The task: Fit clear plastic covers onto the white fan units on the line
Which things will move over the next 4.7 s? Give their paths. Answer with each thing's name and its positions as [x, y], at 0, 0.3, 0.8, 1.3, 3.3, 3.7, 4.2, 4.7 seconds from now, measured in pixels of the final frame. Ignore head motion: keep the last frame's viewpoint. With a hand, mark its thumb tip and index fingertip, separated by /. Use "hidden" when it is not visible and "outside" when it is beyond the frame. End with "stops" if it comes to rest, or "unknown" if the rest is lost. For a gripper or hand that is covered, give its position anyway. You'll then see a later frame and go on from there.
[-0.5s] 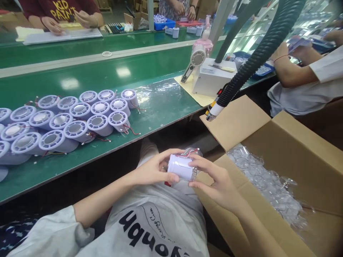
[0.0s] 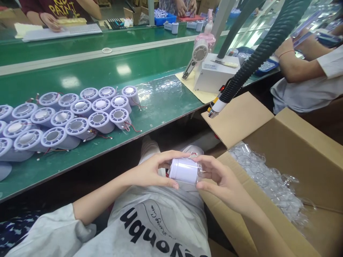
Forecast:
white fan unit: [183, 171] [183, 173] [183, 176] [181, 173] [106, 65] stops
white fan unit: [130, 95] [130, 95] [130, 95] [130, 95] hidden [177, 165] [181, 163] [182, 162]
clear plastic cover: [190, 172] [189, 174] [189, 177] [187, 175] [107, 67] stops
clear plastic cover: hidden hidden hidden hidden [207, 154] [199, 162] [195, 164] [190, 163]
left hand: [179, 191]/[193, 155] [178, 193]/[191, 157] [177, 196]/[192, 163] [179, 186]/[186, 155] unknown
right hand: [194, 182]/[192, 161] [196, 174]/[191, 163] [196, 159]/[186, 178] [188, 187]/[186, 170] [201, 163]/[195, 144] [195, 168]/[188, 164] [198, 155]/[200, 172] [190, 176]/[189, 157]

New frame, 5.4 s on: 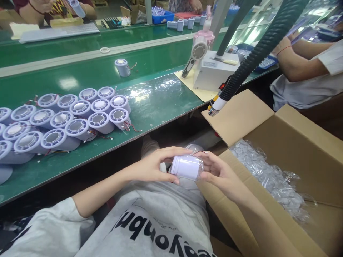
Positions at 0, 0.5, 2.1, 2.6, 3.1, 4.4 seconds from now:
white fan unit: [185, 166] [186, 167] [117, 50] [146, 58] stops
white fan unit: [120, 119] [120, 119] [120, 119] [120, 119] [151, 139] [181, 161]
clear plastic cover: [192, 168] [192, 169] [121, 53] [147, 60] stops
clear plastic cover: hidden hidden hidden hidden [215, 164] [188, 163]
left hand: [180, 186]/[194, 152] [179, 186]/[195, 154] [129, 51]/[115, 50] [125, 113]/[132, 103] [148, 116]/[159, 134] [182, 171]/[187, 148]
right hand: [198, 172]/[194, 158] [201, 156]/[193, 168] [252, 157]/[256, 156] unknown

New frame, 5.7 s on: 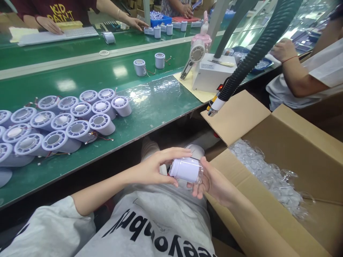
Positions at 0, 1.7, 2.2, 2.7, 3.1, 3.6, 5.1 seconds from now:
white fan unit: [184, 169] hidden [125, 67] stops
white fan unit: [122, 106] [122, 106] [122, 104] [160, 136] [171, 168] [173, 172] [181, 166]
clear plastic cover: [191, 171] hidden [125, 68] stops
clear plastic cover: hidden hidden hidden [211, 161] [190, 156] [190, 160] [189, 167]
right hand: [198, 154]/[185, 173] [244, 148]/[241, 150] unknown

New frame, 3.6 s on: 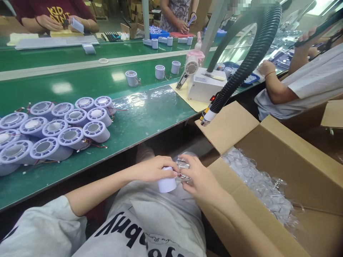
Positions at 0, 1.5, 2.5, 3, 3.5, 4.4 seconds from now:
white fan unit: [167, 181] [175, 176] [176, 179] [196, 139] [200, 141] [192, 161]
clear plastic cover: [184, 169] [182, 177] [183, 181] [199, 142] [202, 144] [210, 167]
left hand: [177, 174]/[180, 177] [174, 194]/[182, 161] [170, 198]/[182, 163] [195, 143]/[197, 131] [196, 149]/[197, 133] [183, 172]/[191, 174]
right hand: [187, 179]/[178, 175] [185, 189]/[183, 172] [192, 174]/[185, 173] [207, 141]/[200, 140] [209, 139]/[203, 138] [221, 157]/[208, 158]

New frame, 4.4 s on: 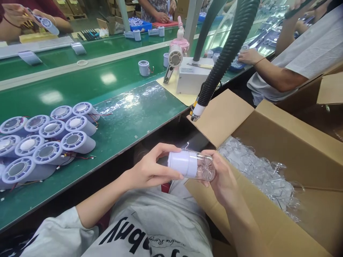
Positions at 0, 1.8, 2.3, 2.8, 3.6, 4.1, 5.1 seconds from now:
white fan unit: [86, 112] [86, 112] [86, 112] [109, 97] [174, 170] [173, 174] [178, 179]
clear plastic cover: hidden hidden hidden [183, 163] [185, 171] [179, 177] [184, 183]
left hand: [174, 177]/[181, 179] outside [89, 111]/[93, 102] [113, 86]/[125, 103] [180, 190]/[181, 162] [172, 196]/[176, 159] [171, 203]/[182, 166]

